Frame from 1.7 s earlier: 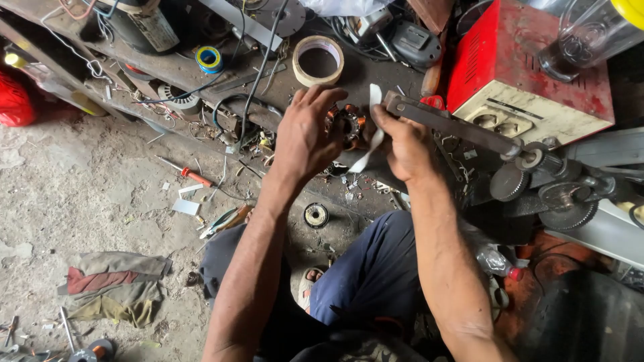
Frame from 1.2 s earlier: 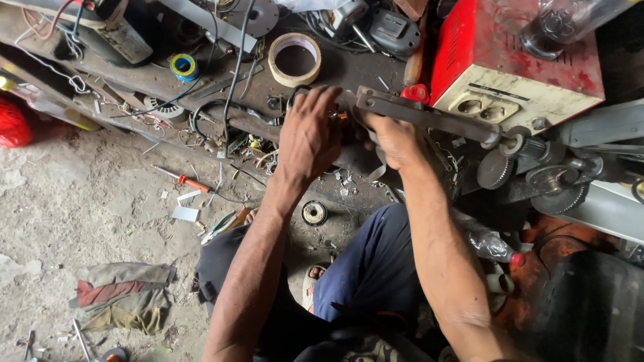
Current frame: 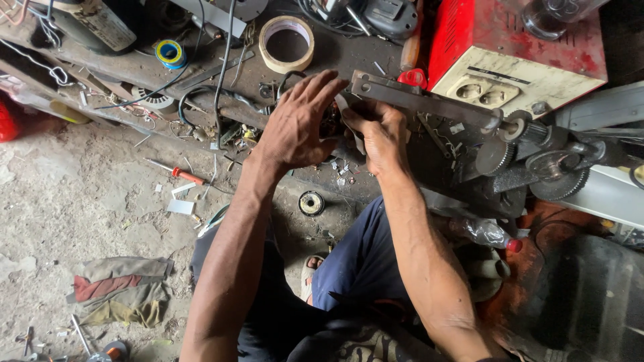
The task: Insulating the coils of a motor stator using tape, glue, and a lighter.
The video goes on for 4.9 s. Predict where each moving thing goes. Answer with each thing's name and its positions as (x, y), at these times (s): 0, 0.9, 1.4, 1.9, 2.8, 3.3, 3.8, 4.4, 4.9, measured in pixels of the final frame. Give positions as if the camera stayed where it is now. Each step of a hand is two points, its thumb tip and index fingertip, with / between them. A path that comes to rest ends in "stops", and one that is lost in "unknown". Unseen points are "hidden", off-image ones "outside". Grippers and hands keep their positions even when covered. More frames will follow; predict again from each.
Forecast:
white insulating tape strip: (352, 126) (355, 128) (350, 131) (348, 132) (343, 121) (339, 119) (340, 118) (342, 148) (341, 147)
left hand: (330, 142)/(345, 82) (330, 129)/(325, 124) (331, 135)/(338, 100) (333, 137)/(340, 101) (332, 134)/(341, 103) (339, 119)/(341, 105) (339, 120)/(339, 107) (339, 110)/(343, 107) (338, 109)/(342, 107)
right hand: (347, 109)/(354, 106) (349, 112)/(357, 111) (346, 112)/(352, 113) (344, 113)/(350, 114) (353, 122)/(346, 112) (347, 129)/(341, 120) (346, 131)/(341, 123) (404, 235)/(404, 226) (385, 229)/(388, 218)

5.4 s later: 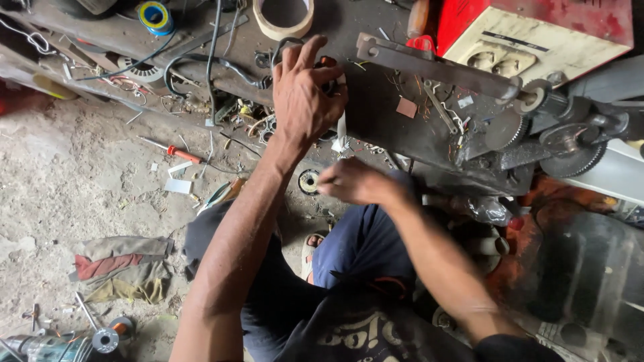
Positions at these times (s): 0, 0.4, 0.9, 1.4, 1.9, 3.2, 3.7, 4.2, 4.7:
motor stator with copper coils: (327, 80) (324, 76) (324, 78) (324, 78) (324, 79) (322, 88) (314, 86) (295, 101) (287, 108)
white insulating tape strip: (341, 123) (337, 119) (338, 118) (341, 114) (340, 115) (341, 114) (342, 87) (325, 89) (323, 87)
small white glue bottle: hidden hidden (330, 203) (385, 72) (372, 69) (353, 37) stops
left hand: (338, 85)/(343, 74) (335, 92)/(338, 77) (338, 94)/(338, 69) (342, 90)/(340, 68) (342, 93)/(340, 69) (329, 104)/(341, 61) (344, 109)/(335, 50) (327, 125)/(314, 67) (327, 133)/(309, 69)
right hand: (322, 191)/(321, 188) (295, 131)/(299, 122) (327, 210)/(324, 197) (373, 77)/(382, 63) (362, 74)/(381, 52) (363, 36)/(369, 24) (358, 89)/(353, 89) (334, 101)/(339, 101) (338, 100)/(345, 96)

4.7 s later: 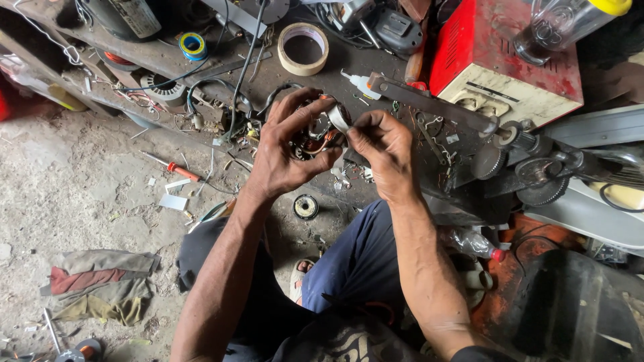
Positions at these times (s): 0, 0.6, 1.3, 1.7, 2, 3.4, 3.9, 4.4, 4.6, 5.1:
motor stator with copper coils: (313, 131) (313, 131) (309, 129) (307, 129) (306, 133) (311, 138) (304, 141) (304, 144) (304, 145) (300, 150)
white insulating tape strip: (339, 120) (335, 122) (329, 118) (328, 119) (324, 120) (325, 124) (321, 122) (323, 125) (322, 128) (317, 137)
left hand: (343, 154)/(334, 102) (336, 152)/(331, 98) (322, 146)/(322, 100) (316, 142)/(321, 103) (303, 137)/(314, 106) (300, 129)/(319, 111) (296, 120)/(299, 141) (290, 120)/(302, 135) (283, 116)/(302, 129) (277, 108)/(303, 140)
right hand: (350, 131)/(356, 128) (342, 138)/(343, 146) (342, 134)/(341, 144) (341, 131)/(340, 141) (338, 136)/(340, 141) (340, 131)/(342, 137) (336, 133)/(341, 138) (334, 134)/(343, 134) (326, 135)/(335, 115) (322, 154)/(315, 116)

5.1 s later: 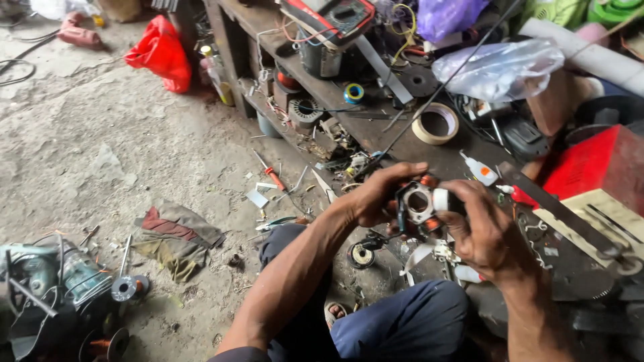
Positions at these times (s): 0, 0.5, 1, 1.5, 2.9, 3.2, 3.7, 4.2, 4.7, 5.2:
motor stator with copper coils: (420, 204) (429, 193) (426, 193) (427, 190) (430, 188) (429, 191) (425, 195) (430, 200) (421, 201) (420, 205)
white insulating tape strip: (441, 200) (445, 186) (442, 185) (445, 189) (438, 187) stops
left hand: (420, 165)/(424, 198) (446, 234)/(448, 157) (435, 226)/(438, 160) (444, 230)/(449, 168) (443, 221)/(439, 169) (439, 216)/(436, 170) (433, 202)/(433, 173) (431, 192)/(438, 181) (423, 185)/(433, 180) (427, 182)/(431, 184)
right hand: (439, 215)/(447, 184) (446, 198)/(454, 175) (440, 198)/(447, 178) (459, 196)/(456, 170) (441, 209)/(441, 211) (445, 210)/(443, 213) (449, 211)/(446, 218) (450, 210)/(450, 216) (446, 206)/(447, 214) (445, 210)/(450, 206)

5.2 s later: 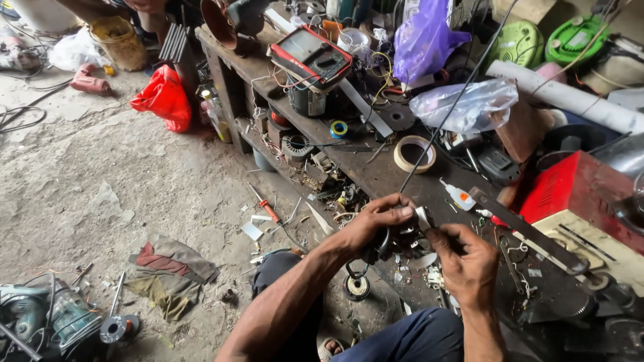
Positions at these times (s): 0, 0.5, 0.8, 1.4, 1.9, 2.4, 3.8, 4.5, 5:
motor stator with copper coils: (404, 233) (404, 247) (406, 264) (432, 249) (421, 242) (413, 234) (421, 234) (416, 239) (415, 248)
white insulating tape strip: (423, 218) (425, 239) (428, 262) (432, 245) (435, 233) (424, 227) (434, 236) (432, 238) (431, 241)
left hand: (409, 211)/(414, 213) (408, 220)/(428, 225) (410, 231)/(430, 241) (415, 278)/(447, 215) (438, 274)/(429, 207) (433, 271)/(429, 198) (434, 284)/(433, 206) (424, 255)/(431, 214) (413, 249)/(435, 227)
right hand: (429, 238)/(434, 234) (435, 255)/(430, 218) (428, 276)/(432, 238) (447, 239)/(443, 233) (437, 235)/(434, 228) (432, 236)/(433, 244) (453, 247)/(445, 248) (447, 254)/(442, 262) (445, 256)/(442, 267)

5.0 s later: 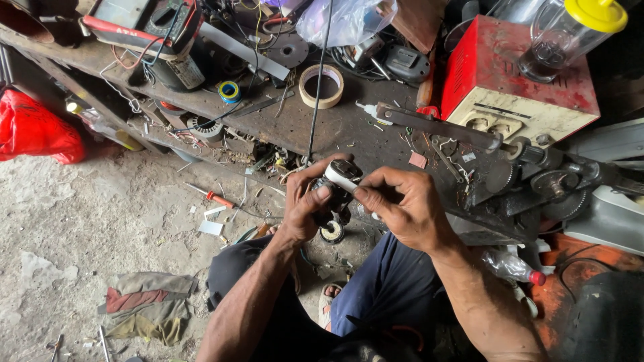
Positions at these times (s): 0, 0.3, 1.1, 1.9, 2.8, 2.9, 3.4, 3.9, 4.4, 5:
motor stator with copper coils: (332, 191) (326, 180) (322, 185) (327, 191) (312, 198) (312, 197) (312, 190) (312, 197) stops
white insulating tape strip: (340, 179) (339, 178) (337, 182) (335, 176) (329, 176) (328, 178) (333, 178) (328, 182) stops
left hand: (327, 195)/(346, 158) (332, 196)/(339, 150) (330, 203)/(337, 151) (326, 183)/(340, 158) (320, 186)/(334, 170) (323, 188)/(334, 163) (332, 203)/(327, 161) (317, 194)/(329, 167) (307, 187)/(324, 187) (296, 168)/(321, 172)
right hand: (358, 189)/(360, 199) (357, 190)/(358, 199) (359, 189)/(358, 199) (351, 189)/(352, 195) (346, 188)/(347, 193) (345, 190)/(346, 196) (350, 190)/(352, 196) (344, 194)/(346, 199) stops

